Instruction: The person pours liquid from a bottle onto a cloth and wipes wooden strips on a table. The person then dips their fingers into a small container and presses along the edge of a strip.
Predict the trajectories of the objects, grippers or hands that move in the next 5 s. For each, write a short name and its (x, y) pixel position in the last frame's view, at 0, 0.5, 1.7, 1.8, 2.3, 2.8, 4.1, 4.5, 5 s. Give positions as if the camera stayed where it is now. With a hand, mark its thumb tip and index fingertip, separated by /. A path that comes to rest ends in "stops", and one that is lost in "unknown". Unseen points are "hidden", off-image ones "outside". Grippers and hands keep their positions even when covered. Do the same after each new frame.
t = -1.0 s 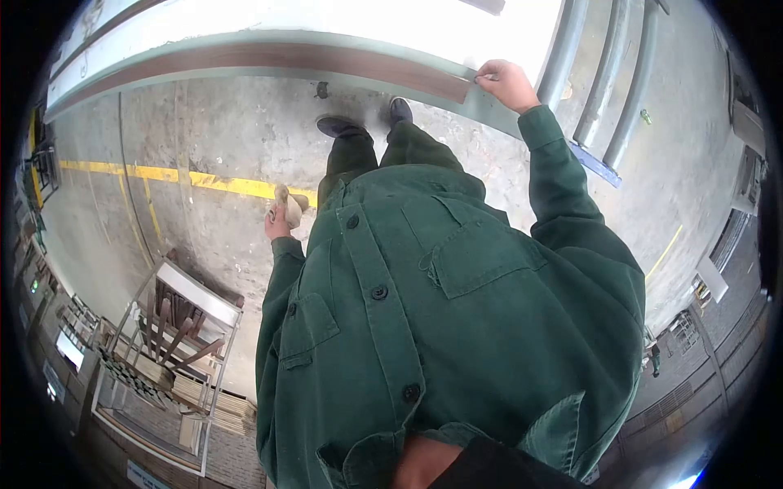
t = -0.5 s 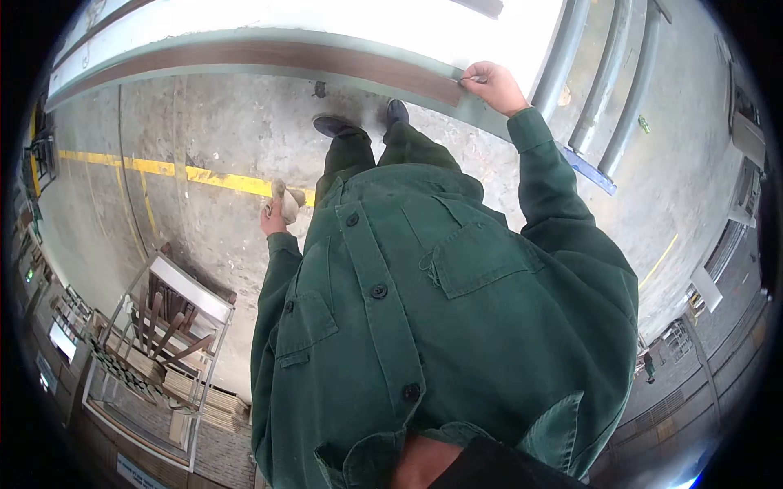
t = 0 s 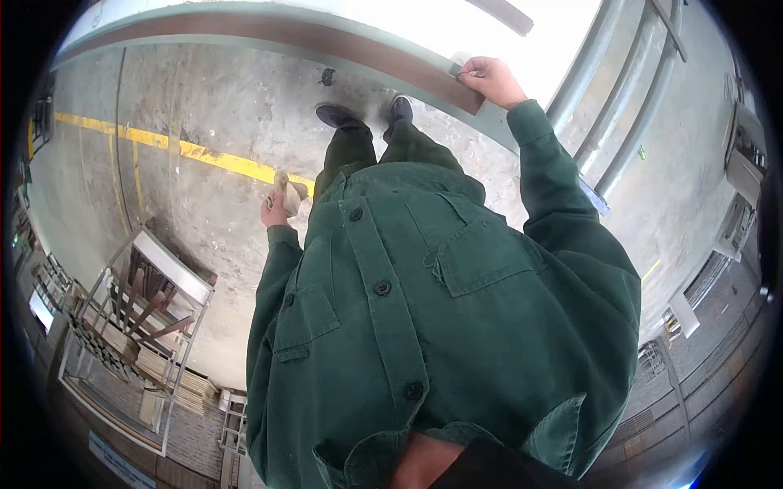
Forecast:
beige wadded cloth: (289, 194) (282, 198) (285, 193) (285, 191) (258, 160) (267, 179) (275, 170) (259, 140) (179, 144)
small thin applicator blade: (462, 73) (393, 40) (440, 62) (455, 73) (444, 65) (424, 55) (468, 83) (507, 114) (214, 17)
left hand: (278, 190)/(274, 189) (271, 196)/(268, 195) (275, 190)/(272, 189) (274, 188)/(271, 187) (247, 156)/(244, 155) (257, 174)/(253, 171) (265, 164)/(263, 164) (251, 133)/(248, 133) (172, 140)/(174, 142)
right hand: (464, 78)/(463, 76) (397, 45)/(399, 42) (447, 67)/(446, 65) (462, 76)/(462, 74) (448, 69)/(449, 66) (425, 57)/(427, 55) (478, 83)/(479, 82) (507, 115)/(509, 115) (218, 16)/(219, 13)

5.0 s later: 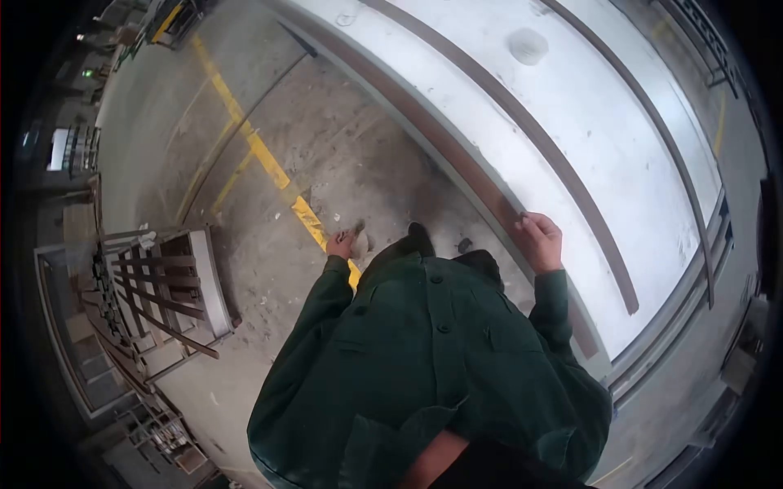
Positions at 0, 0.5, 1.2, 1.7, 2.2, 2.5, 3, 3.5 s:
beige wadded cloth: (357, 241) (307, 179) (255, 175) (229, 103) (220, 85) (222, 71) (227, 74) (234, 74)
small thin applicator blade: (520, 216) (429, 79) outside outside outside outside outside outside
left hand: (354, 232)/(350, 232) (299, 174)/(299, 175) (255, 174)/(252, 172) (223, 100)/(224, 105) (216, 82)/(215, 87) (219, 68)/(218, 71) (225, 70)/(225, 72) (234, 64)/(236, 66)
right hand: (527, 223)/(525, 217) (433, 78)/(432, 79) outside outside outside outside outside outside

